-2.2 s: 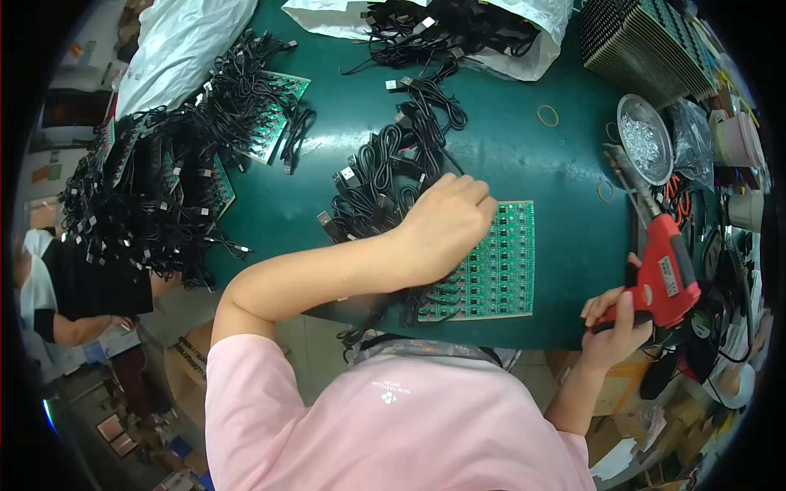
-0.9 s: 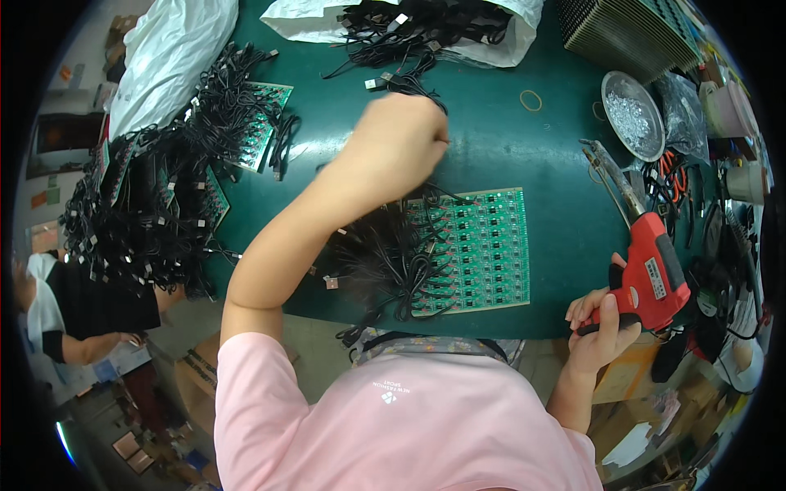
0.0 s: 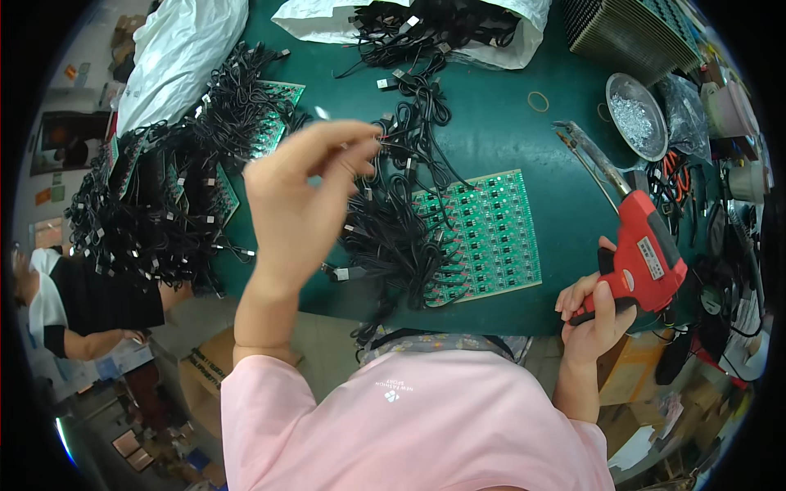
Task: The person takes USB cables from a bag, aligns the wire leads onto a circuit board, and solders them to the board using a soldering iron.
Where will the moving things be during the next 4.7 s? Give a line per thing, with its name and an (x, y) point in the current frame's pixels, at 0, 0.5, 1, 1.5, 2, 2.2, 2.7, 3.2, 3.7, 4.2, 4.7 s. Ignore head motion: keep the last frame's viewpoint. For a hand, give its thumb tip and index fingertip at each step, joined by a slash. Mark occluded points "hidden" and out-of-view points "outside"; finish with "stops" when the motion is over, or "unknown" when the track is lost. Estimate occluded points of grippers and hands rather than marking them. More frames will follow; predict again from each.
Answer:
red soldering gun: (640, 243) (580, 206) (584, 211) (582, 211) (592, 209) (615, 221) (602, 279) (591, 274) (587, 272) (601, 278) (600, 286)
black USB cable: (399, 147) (439, 255) (456, 252) (471, 250) (412, 226) (399, 222) (379, 216) (377, 219) (379, 219) (378, 219) (377, 195)
left hand: (356, 138)/(361, 125) (479, 256)/(483, 249) (479, 253)/(490, 241) (483, 245)/(489, 234) (389, 170)/(404, 161) (452, 185)/(461, 174) (467, 195)/(467, 185) (463, 198)/(464, 186) (464, 198)/(464, 188) (464, 198)/(465, 188) (464, 194)/(472, 188)
right hand: (606, 277)/(611, 238) (505, 258)/(544, 213) (506, 254)/(524, 235) (514, 246)/(525, 235) (529, 243)/(543, 224) (569, 256)/(577, 225) (593, 321)/(575, 290) (577, 318)/(563, 288) (569, 317)/(560, 294) (578, 326)/(572, 283) (574, 329)/(569, 289)

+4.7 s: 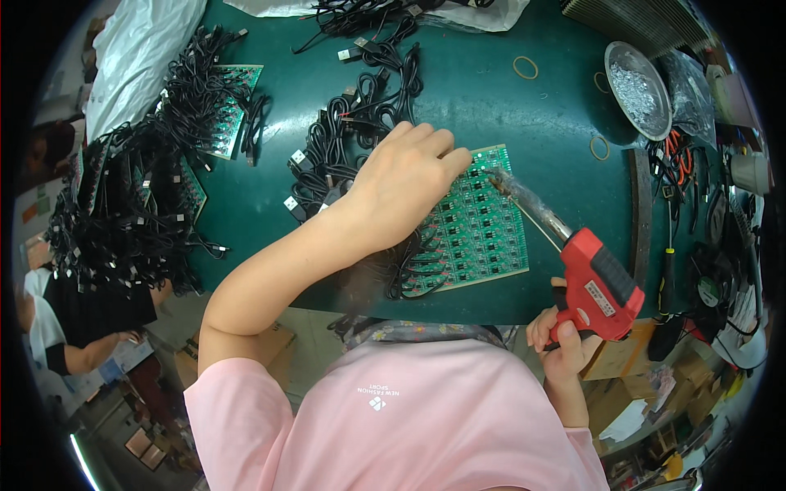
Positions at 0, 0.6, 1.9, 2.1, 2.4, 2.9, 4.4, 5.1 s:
red soldering gun: (594, 276) (576, 280) (713, 253) (704, 210) (623, 275) (616, 273) (583, 190) (589, 204)
black USB cable: (399, 71) (399, 71) (399, 71) (399, 71) (399, 71) (399, 71) (425, 177) (427, 182)
left hand: (444, 173)/(453, 167) (450, 181)/(450, 173) (448, 181)/(446, 177) (451, 181)/(449, 177) (450, 181)/(448, 178) (383, 124)/(379, 104) (471, 246)/(482, 235) (469, 235)/(480, 223)
right hand: (565, 323)/(561, 276) (550, 326)/(544, 289) (675, 284)/(672, 239) (684, 241)/(674, 213) (600, 321)/(591, 269) (586, 320)/(581, 272) (499, 240)/(523, 217) (504, 235)/(516, 226)

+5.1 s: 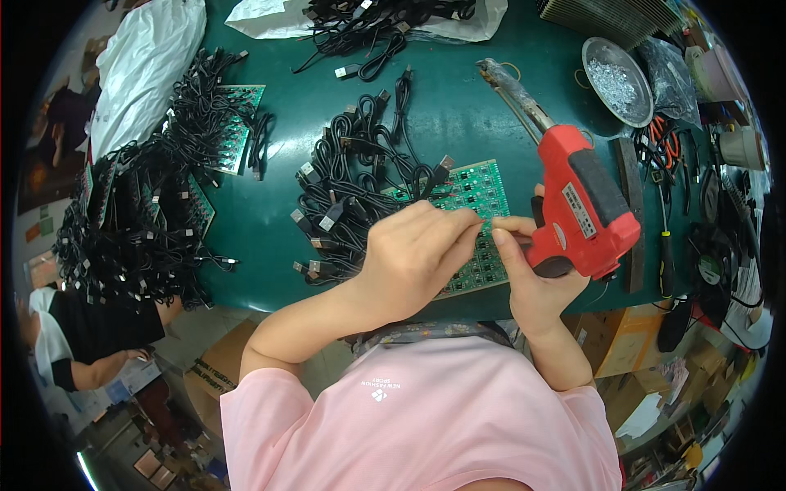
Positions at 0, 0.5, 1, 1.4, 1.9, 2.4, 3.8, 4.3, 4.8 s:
red soldering gun: (577, 191) (565, 186) (617, 257) (618, 269) (593, 280) (579, 275) (595, 281) (574, 293) (571, 293)
black USB cable: (426, 188) (426, 188) (378, 162) (196, 161) (362, 190) (363, 195) (373, 176) (368, 178) (366, 180)
left hand: (468, 232)/(477, 218) (458, 233)/(461, 222) (445, 204)/(446, 196) (166, 118)/(173, 107) (443, 204)/(444, 196) (449, 201)/(451, 192) (444, 209)/(450, 199) (450, 204)/(450, 200) (450, 206)/(448, 201)
right hand: (500, 229)/(511, 218) (495, 231)/(508, 215) (598, 303)/(579, 260) (594, 312)/(579, 273) (570, 326)/(559, 287) (559, 322)/(551, 289) (571, 325)/(567, 283) (554, 337)/(548, 305) (551, 335)/(547, 306)

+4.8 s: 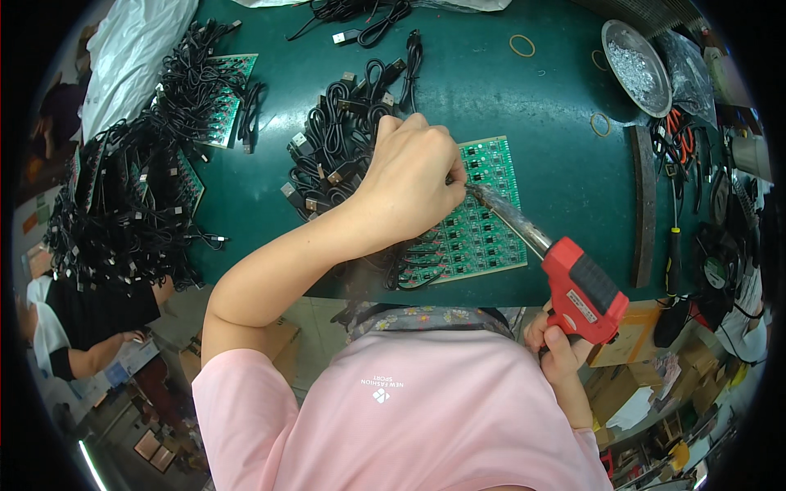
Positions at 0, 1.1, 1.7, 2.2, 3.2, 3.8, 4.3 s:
red soldering gun: (576, 282) (661, 202) (660, 205) (597, 153) (553, 178) (607, 275) (594, 278)
black USB cable: hidden outside outside (428, 196) (441, 230) (356, 222) (359, 225)
left hand: (452, 183)/(450, 177) (277, 40)/(278, 21) outside (474, 203)/(477, 193) (464, 232)/(468, 225) (451, 193)/(451, 184) (451, 193)/(452, 187)
right hand: (553, 326)/(550, 295) (635, 240)/(638, 205) (626, 244)/(632, 212) (518, 216)/(555, 158) (490, 232)/(499, 225) (577, 323)/(575, 280) (570, 324)/(559, 291)

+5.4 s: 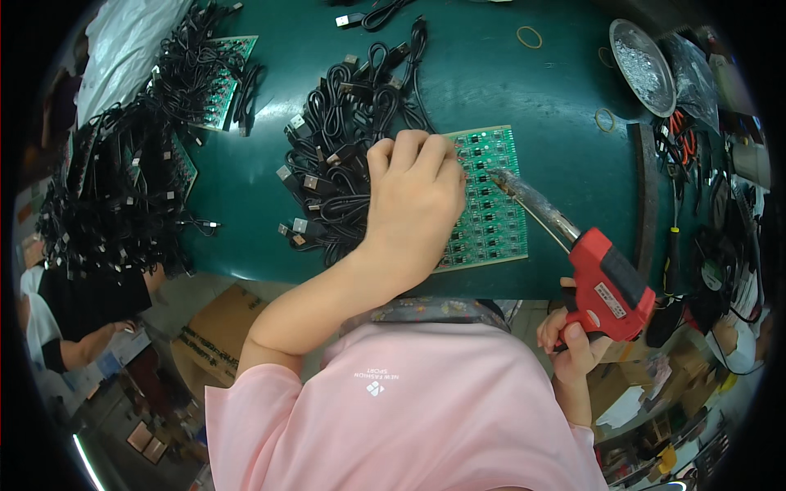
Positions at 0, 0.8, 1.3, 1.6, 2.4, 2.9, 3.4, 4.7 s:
red soldering gun: (603, 277) (580, 292) (576, 289) (580, 294) (706, 191) (675, 208) (681, 216) (644, 197)
black USB cable: (354, 206) (377, 234) (373, 240) (372, 241) hidden hidden hidden hidden
black USB cable: hidden hidden hidden hidden hidden outside outside (486, 233)
left hand: (450, 184)/(454, 174) (439, 190)/(461, 182) (436, 196)/(462, 185) (435, 196)/(461, 185) (449, 156)/(452, 145) outside outside (531, 244)/(525, 234)
right hand: (571, 325)/(571, 276) (553, 332)/(549, 290) (548, 331)/(544, 302) (546, 333)/(546, 309) (672, 209)/(677, 184) (638, 239)/(644, 209) (638, 247)/(650, 217) (542, 238)/(573, 205)

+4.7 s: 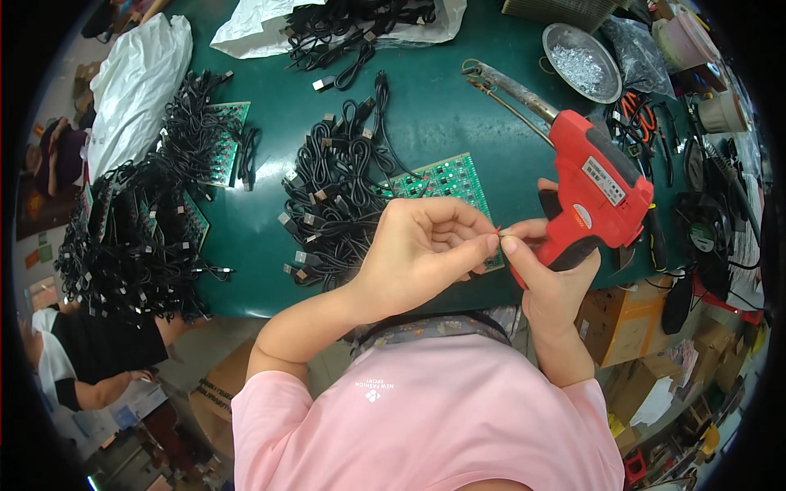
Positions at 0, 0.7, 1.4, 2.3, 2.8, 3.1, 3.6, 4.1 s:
red soldering gun: (592, 178) (607, 230) (571, 278) (589, 278) (585, 280) (572, 296) stops
black USB cable: (461, 245) (341, 246) (350, 253) (350, 254) (344, 219) (337, 219) (337, 225) (338, 226)
left hand: (495, 244)/(491, 238) (430, 223)/(432, 214) (435, 221)/(434, 214) (436, 221)/(433, 214) (424, 226)/(436, 212) (429, 225)/(439, 215) (435, 223)/(437, 215) (436, 222)/(435, 215)
right hand: (507, 239)/(530, 203) (569, 276)/(566, 239) (561, 322)/(544, 294) (570, 325)/(557, 284) (567, 324)/(551, 287) (555, 337)/(542, 302) (553, 340)/(541, 305) (548, 336)/(539, 311)

